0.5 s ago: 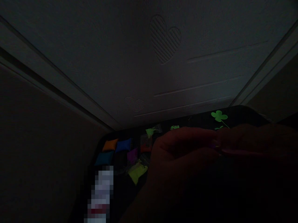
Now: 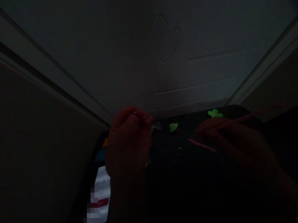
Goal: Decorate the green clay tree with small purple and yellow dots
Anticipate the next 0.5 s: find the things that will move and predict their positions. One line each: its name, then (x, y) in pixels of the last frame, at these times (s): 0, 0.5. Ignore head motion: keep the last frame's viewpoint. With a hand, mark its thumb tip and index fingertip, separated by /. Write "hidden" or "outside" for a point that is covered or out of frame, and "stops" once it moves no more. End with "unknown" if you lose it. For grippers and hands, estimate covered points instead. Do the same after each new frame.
pink clay sculpting tool: (240, 120) (192, 152)
small piece of purple clay: (136, 113) (92, 112)
left hand: (135, 118)/(133, 109) (91, 118)/(86, 112)
right hand: (206, 134)/(197, 133) (194, 156)/(192, 156)

